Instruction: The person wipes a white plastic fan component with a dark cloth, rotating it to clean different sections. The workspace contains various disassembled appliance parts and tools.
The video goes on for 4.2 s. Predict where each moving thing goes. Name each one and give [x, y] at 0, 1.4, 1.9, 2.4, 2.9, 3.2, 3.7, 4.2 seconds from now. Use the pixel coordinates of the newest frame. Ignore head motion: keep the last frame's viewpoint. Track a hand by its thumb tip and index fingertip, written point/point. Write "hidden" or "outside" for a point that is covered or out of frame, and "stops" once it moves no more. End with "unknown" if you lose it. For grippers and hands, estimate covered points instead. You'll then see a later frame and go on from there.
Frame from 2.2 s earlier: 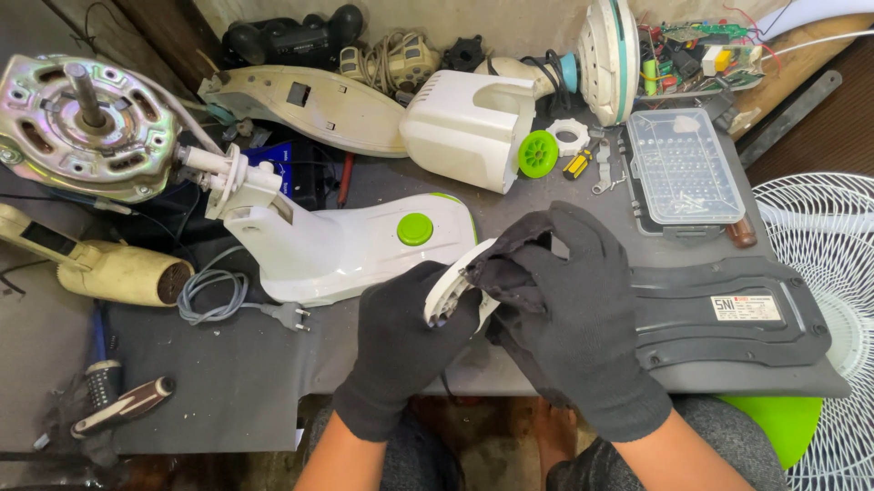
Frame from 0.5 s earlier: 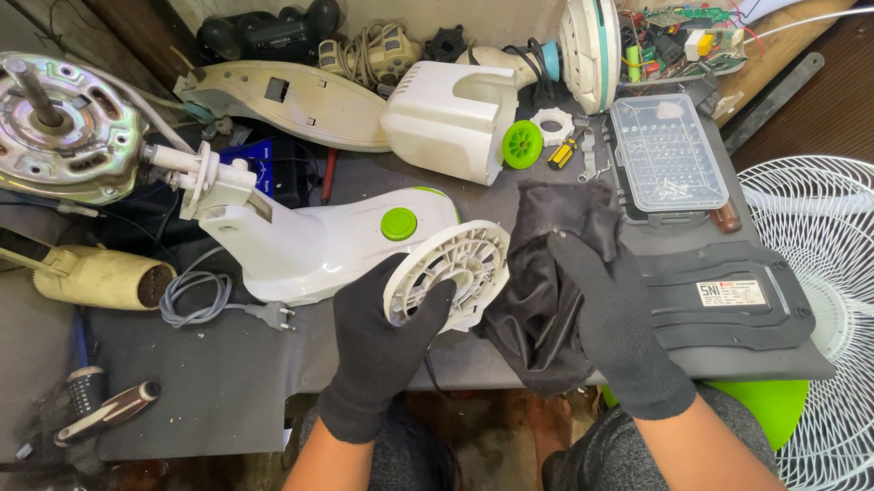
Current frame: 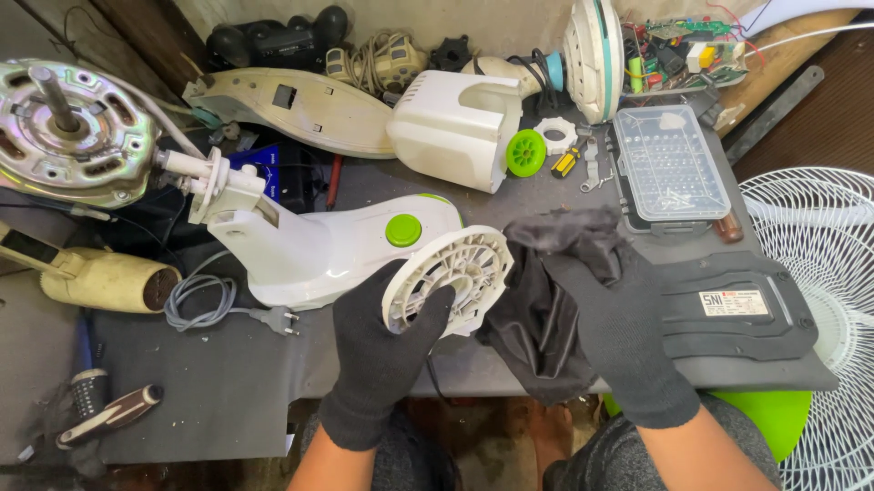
round white plastic fan motor cover: [449, 281] [448, 281] [450, 279] [476, 275] [464, 270] [454, 279] stops
dark cloth: [550, 300] [540, 305] [535, 307] [533, 309] [532, 307] [540, 306] [555, 301] [536, 290]
left hand: [448, 288]/[443, 268] [444, 288]/[439, 271] [446, 286]/[444, 269] [506, 308]/[483, 278] [478, 292]/[464, 267] [441, 266]/[448, 266] [432, 268]/[445, 269] [432, 267]/[443, 288]
right hand: [553, 249]/[551, 245] [564, 287]/[557, 262] [518, 275]/[523, 268] [517, 301]/[523, 300] [502, 282]/[526, 288] [531, 261]/[526, 253] [591, 211]/[561, 202] [542, 266]/[582, 189]

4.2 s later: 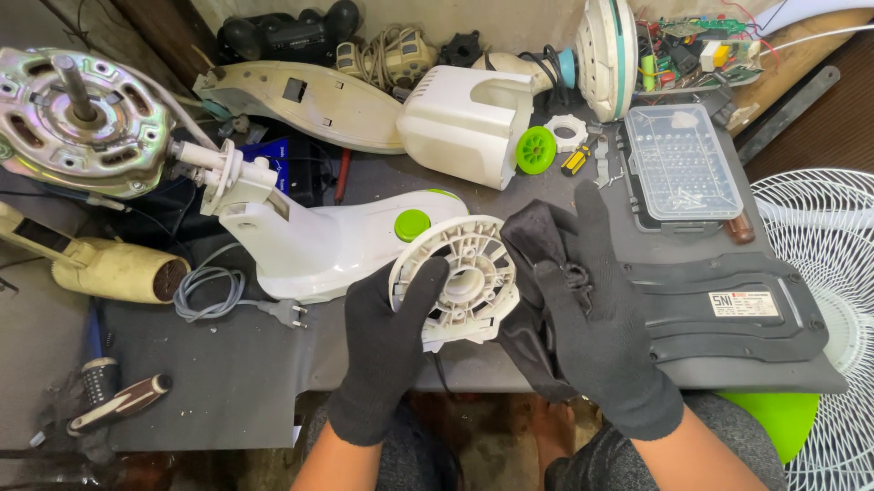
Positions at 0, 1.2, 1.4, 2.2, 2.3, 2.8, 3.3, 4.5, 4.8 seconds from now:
round white plastic fan motor cover: [457, 280] [461, 287] [462, 287] [453, 280] [454, 280] [457, 266] [455, 258] [441, 258] [435, 256]
dark cloth: [544, 289] [523, 299] [524, 300] [546, 292] [545, 296] [530, 297] [518, 301] [513, 310] [516, 310]
left hand: [440, 265]/[450, 286] [463, 284]/[459, 297] [464, 288]/[466, 289] [432, 267]/[444, 277] [434, 268]/[445, 287] [470, 263]/[454, 249] [476, 273]/[453, 252] [452, 252]/[435, 243] [442, 250]/[426, 244]
right hand: [550, 266]/[592, 189] [523, 267]/[549, 190] [539, 274]/[561, 198] [573, 242]/[590, 175] [583, 237]/[577, 185] [547, 237]/[537, 194] [525, 262]/[516, 228] [481, 305]/[484, 286] [488, 309]/[483, 275]

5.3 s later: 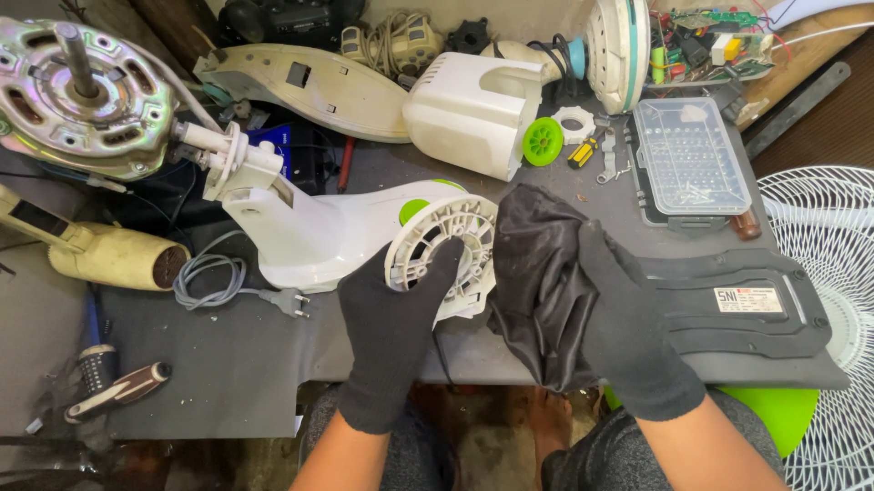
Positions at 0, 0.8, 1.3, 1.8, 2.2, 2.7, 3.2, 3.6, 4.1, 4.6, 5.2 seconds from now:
round white plastic fan motor cover: [444, 254] [461, 272] [472, 278] [471, 278] [470, 269] [478, 273] [480, 272] [472, 270] [458, 266] [465, 262] [465, 277]
dark cloth: [544, 284] [550, 298] [548, 297] [536, 292] [528, 270] [525, 297] [568, 300] [549, 302] [510, 283] [517, 289] [533, 306]
left hand: [453, 246]/[445, 230] [460, 262]/[458, 250] [475, 273]/[469, 267] [479, 282]/[476, 267] [473, 272]/[471, 269] [467, 269]/[465, 284] [446, 260]/[466, 241] [445, 306]/[441, 270] [454, 275]/[454, 230] [457, 274]/[457, 242] [458, 278]/[468, 221]
right hand: [589, 223]/[539, 228] [539, 270]/[528, 241] [489, 304]/[513, 270] [516, 299]/[517, 252] [509, 281]/[512, 250] [520, 300]/[525, 306] [583, 253]/[556, 237] [559, 259]/[528, 265] [503, 289]/[513, 307] [499, 275]/[509, 305] [526, 275]/[513, 286]

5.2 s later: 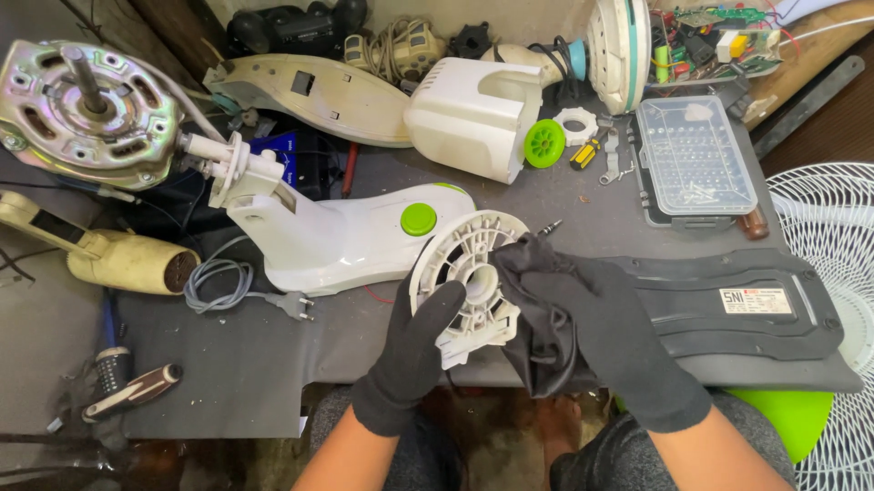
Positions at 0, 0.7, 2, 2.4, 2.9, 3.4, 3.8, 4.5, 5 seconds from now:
round white plastic fan motor cover: [471, 282] [456, 276] [452, 270] [454, 264] [447, 268] [455, 275] [461, 270] [450, 265] [461, 272]
dark cloth: [541, 311] [561, 292] [486, 285] [527, 310] [491, 295] [486, 288] [525, 312] [471, 312] [538, 319]
left hand: [463, 284]/[473, 227] [457, 318]/[417, 283] [421, 296]/[414, 260] [415, 293]/[404, 255] [427, 309]/[394, 274] [420, 297]/[420, 258] [433, 305]/[417, 268] [435, 304]/[412, 268] [438, 314]/[427, 281]
right hand: [533, 279]/[520, 291] [561, 300]/[555, 284] [490, 316]/[467, 288] [525, 298]/[494, 279] [503, 315]/[484, 290] [499, 328]/[465, 296] [518, 302]/[501, 288] [490, 339]/[454, 295] [542, 277]/[523, 267]

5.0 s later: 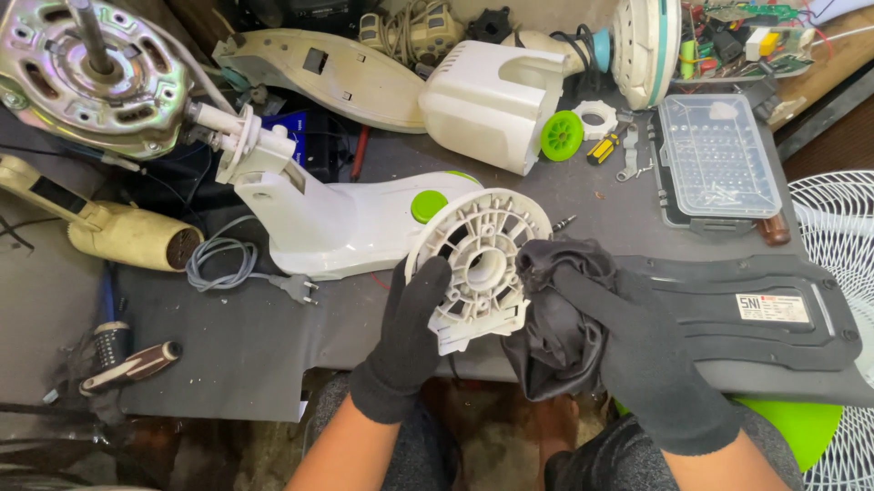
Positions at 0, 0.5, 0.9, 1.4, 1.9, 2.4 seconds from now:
round white plastic fan motor cover: [478, 265] [481, 258] [467, 253] [477, 263] [499, 277] [499, 293]
dark cloth: [557, 316] [498, 303] [492, 308] [543, 326] [525, 295] [516, 297]
left hand: [452, 307]/[444, 272] [441, 299]/[447, 263] [451, 296]/[437, 267] [397, 237]/[465, 205] [441, 299]/[445, 260] [466, 303]/[477, 266]
right hand: [563, 274]/[543, 263] [500, 315]/[488, 302] [500, 344]/[470, 301] [531, 296]/[517, 278] [529, 299]/[520, 291] [524, 312]/[495, 281]

